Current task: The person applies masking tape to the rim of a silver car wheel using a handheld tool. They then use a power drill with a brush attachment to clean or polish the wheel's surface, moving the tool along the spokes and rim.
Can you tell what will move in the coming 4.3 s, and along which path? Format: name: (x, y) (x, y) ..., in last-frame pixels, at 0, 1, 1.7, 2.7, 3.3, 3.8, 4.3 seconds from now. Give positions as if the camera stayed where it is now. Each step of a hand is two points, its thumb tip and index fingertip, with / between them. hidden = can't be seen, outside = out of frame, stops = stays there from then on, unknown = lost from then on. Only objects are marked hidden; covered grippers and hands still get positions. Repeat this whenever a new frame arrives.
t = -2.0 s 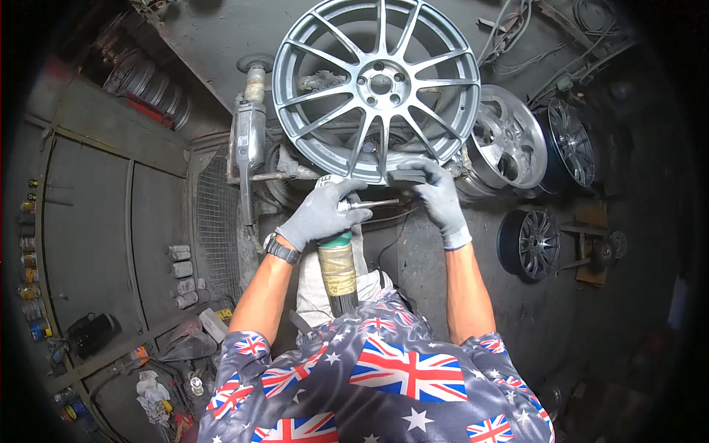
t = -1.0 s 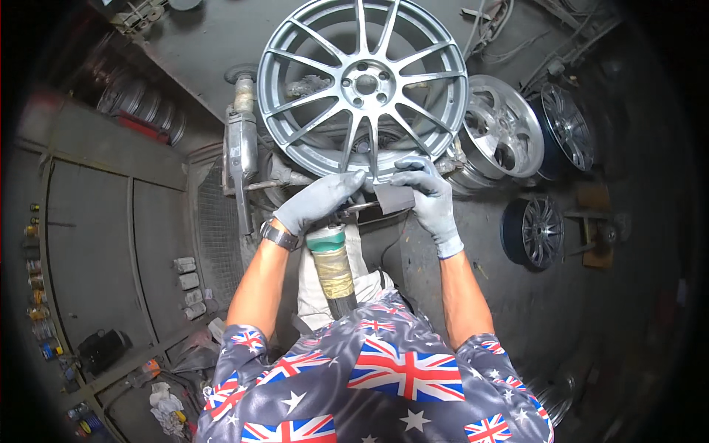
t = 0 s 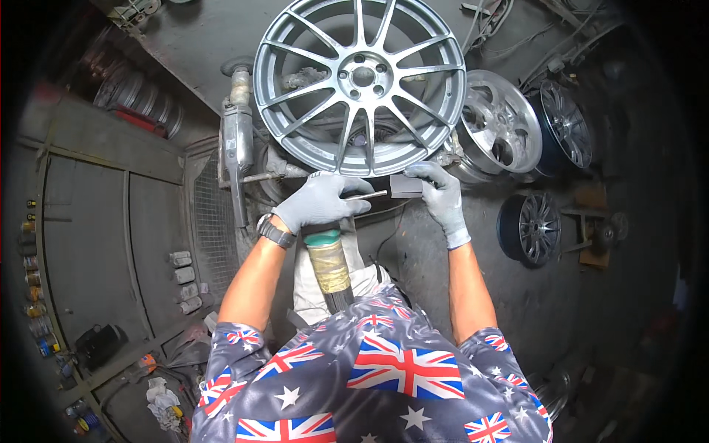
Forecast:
piece of gray sandpaper: (405, 186) (398, 188) (395, 195) (390, 189) stops
left hand: (363, 203)/(364, 196) (366, 203)/(362, 196) (368, 202)/(363, 194) (379, 205)/(365, 194) (381, 203)/(367, 193) stops
right hand: (421, 183)/(410, 172) (410, 183)/(403, 173) (410, 190)/(400, 180) (400, 185)/(392, 173) (395, 187)/(388, 173) (400, 183)/(390, 171) (402, 188)/(390, 177)

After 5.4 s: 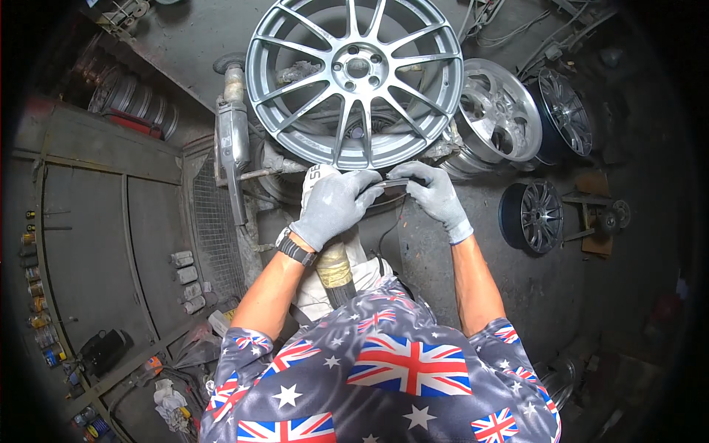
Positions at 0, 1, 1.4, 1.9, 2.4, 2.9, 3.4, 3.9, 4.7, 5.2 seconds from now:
piece of gray sandpaper: (394, 184) (393, 183) (395, 181) (393, 204) (383, 198) (379, 185) (378, 184) (379, 179) (379, 180) (379, 194)
left hand: (382, 190)/(376, 181) (380, 195)/(371, 184) (381, 193)/(375, 180) (383, 197)/(380, 178) (376, 189)/(365, 184) (371, 177)/(362, 178) (369, 175)/(360, 178) (364, 172)/(356, 179) (364, 172)/(358, 175) (370, 181)/(364, 179)
right hand: (409, 187)/(393, 175) (406, 185)/(396, 173) (413, 185)/(401, 172) (396, 189)/(390, 172) (390, 184)/(394, 169) (369, 204)/(388, 157) (365, 199)/(389, 159) (396, 187)/(399, 173) (384, 196)/(395, 173) (390, 169)/(387, 161)

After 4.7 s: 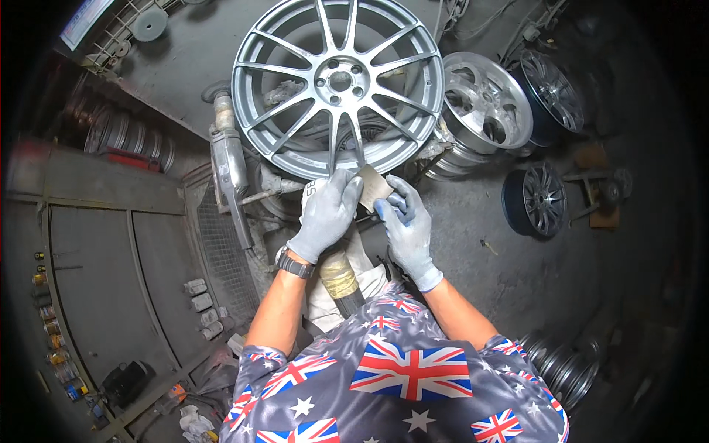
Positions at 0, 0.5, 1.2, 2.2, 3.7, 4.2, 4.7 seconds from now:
piece of gray sandpaper: (373, 188) (376, 202) (381, 209) (393, 198) (384, 197) stops
left hand: (358, 183)/(352, 186) (365, 190)/(359, 189) (369, 198)/(369, 189) (364, 200)/(366, 194) (369, 198)/(364, 190) (372, 197)/(365, 194) (373, 196)/(363, 197)
right hand: (380, 203)/(389, 179) (382, 176)/(379, 169) (385, 197)/(376, 185) (406, 192)/(393, 183) (394, 190)/(386, 180) stops

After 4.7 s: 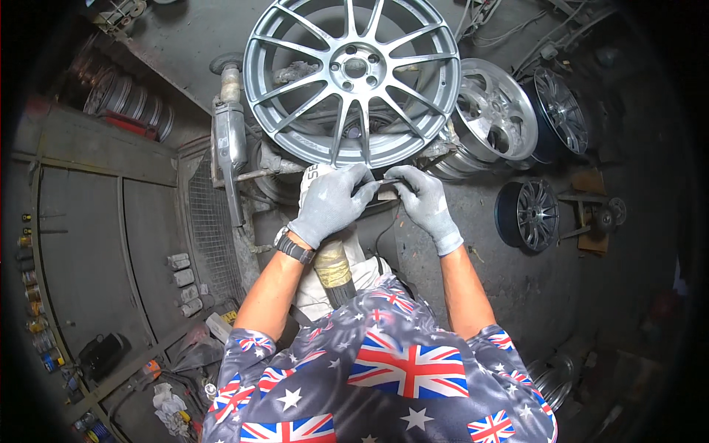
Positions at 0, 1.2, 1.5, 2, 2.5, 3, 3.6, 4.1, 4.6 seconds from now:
piece of gray sandpaper: (387, 190) (389, 199) (392, 193) (383, 189) (388, 189) (394, 176) (400, 185) (396, 187) (397, 191)
left hand: (376, 187)/(366, 187) (375, 187)/(376, 181) (371, 190)/(376, 181) (372, 190)/(377, 181) (374, 191)/(373, 185) (376, 193)/(375, 192) (376, 196)/(379, 184) stops
right hand: (396, 185)/(391, 173) (390, 179)/(388, 180) (393, 200)/(397, 169) (397, 203)/(386, 192) (403, 193)/(395, 186) (391, 174)/(395, 173) (391, 176)/(391, 186) (398, 190)/(397, 177) (402, 204)/(394, 185)

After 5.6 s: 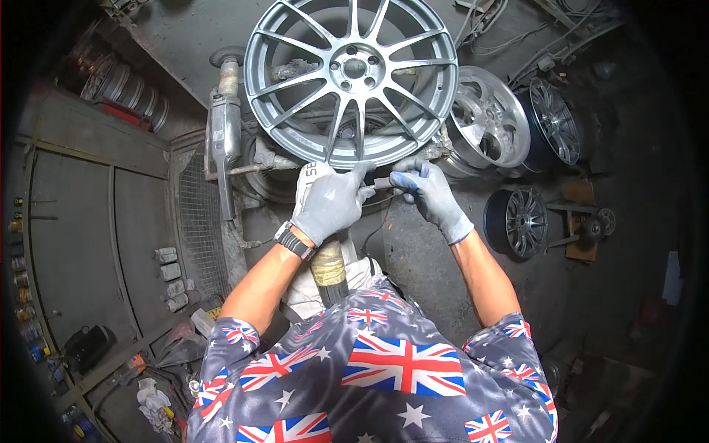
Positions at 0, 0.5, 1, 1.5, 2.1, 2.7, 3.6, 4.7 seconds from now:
green power drill with taped handle and metal rod: (326, 244) (323, 242) (325, 246) (324, 247) (315, 240) (298, 247) (304, 241) (323, 245)
piece of gray sandpaper: (384, 184) (383, 185) (381, 185) (378, 185) (374, 180) (333, 169) (345, 174) hidden
roll of masking tape: hidden hidden hidden hidden hidden hidden outside (369, 150)
left hand: (369, 192)/(372, 177) (369, 191)/(378, 180) (369, 191)/(377, 181) (370, 193)/(374, 182) (358, 191)/(363, 180) (321, 183)/(324, 172) (335, 181)/(334, 170) (367, 194)/(367, 183)
right hand: (396, 172)/(396, 173) (396, 183)/(395, 178) (389, 178)/(390, 179) (380, 185)/(386, 186) (391, 30)/(390, 38) outside (387, 3)/outside (368, 167)/(371, 159)

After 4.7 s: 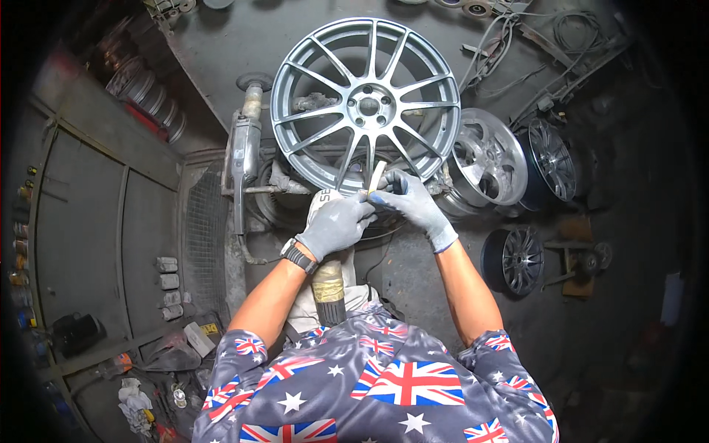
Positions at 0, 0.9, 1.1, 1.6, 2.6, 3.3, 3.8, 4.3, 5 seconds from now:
roll of masking tape: (377, 178) (376, 182) (373, 182) (371, 182) (373, 183) (393, 186) (389, 192) (391, 195) (387, 180)
right hand: (374, 196)/(377, 189) (381, 178)/(385, 194) (381, 175)/(384, 191) (380, 178)/(383, 189) (400, 148)/(396, 157) (396, 197)/(395, 199) (394, 214)/(394, 202) (394, 218)/(395, 208) (388, 198)/(388, 190)

